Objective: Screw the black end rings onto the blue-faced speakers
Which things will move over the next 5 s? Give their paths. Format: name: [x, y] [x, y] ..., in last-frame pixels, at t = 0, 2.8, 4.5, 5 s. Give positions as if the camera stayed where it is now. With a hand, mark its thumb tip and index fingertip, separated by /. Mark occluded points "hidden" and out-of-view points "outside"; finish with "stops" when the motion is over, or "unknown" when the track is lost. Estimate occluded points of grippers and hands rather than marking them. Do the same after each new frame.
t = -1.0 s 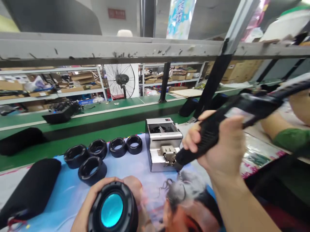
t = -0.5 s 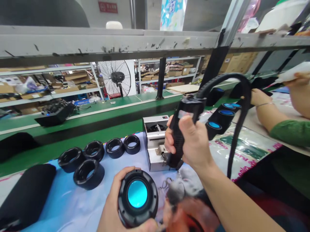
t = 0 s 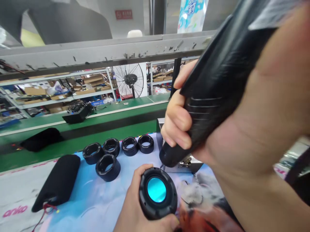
left hand: [178, 217]/[154, 168] [185, 230]/[157, 173] [182, 230]/[157, 171] outside/[154, 167]

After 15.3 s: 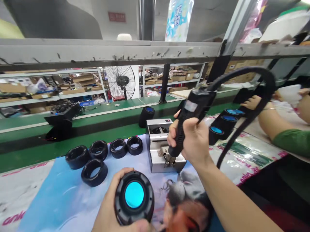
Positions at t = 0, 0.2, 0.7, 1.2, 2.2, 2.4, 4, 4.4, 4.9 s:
black electric screwdriver: [189, 121] [182, 126] [215, 98] hidden [187, 116] [181, 125] hidden hidden hidden
right hand: [188, 116]/[177, 118] [178, 119]/[173, 125] unknown

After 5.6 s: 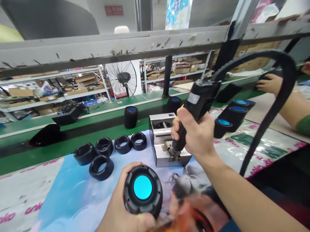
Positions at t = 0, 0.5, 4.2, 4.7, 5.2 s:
black electric screwdriver: [193, 115] [214, 104] [207, 167] [139, 161] [95, 157]
black blue-faced speaker: [143, 190] [146, 190] [55, 141] stops
black blue-faced speaker: [131, 117] [131, 117] hidden hidden [105, 223]
right hand: [175, 106]/[182, 116] [197, 92]/[191, 108] [192, 158]/[194, 156] unknown

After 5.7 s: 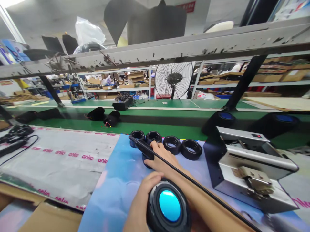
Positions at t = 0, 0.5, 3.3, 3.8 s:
black electric screwdriver: [142, 148] [196, 165] [178, 185] [180, 184]
black blue-faced speaker: [169, 208] [161, 201] [160, 200] [158, 195]
left hand: outside/[160, 179] outside/[154, 172] outside/[157, 172] outside/[152, 166]
right hand: [146, 159]/[150, 149] [169, 158]/[174, 151] [181, 218]/[159, 182] [177, 214]/[162, 171]

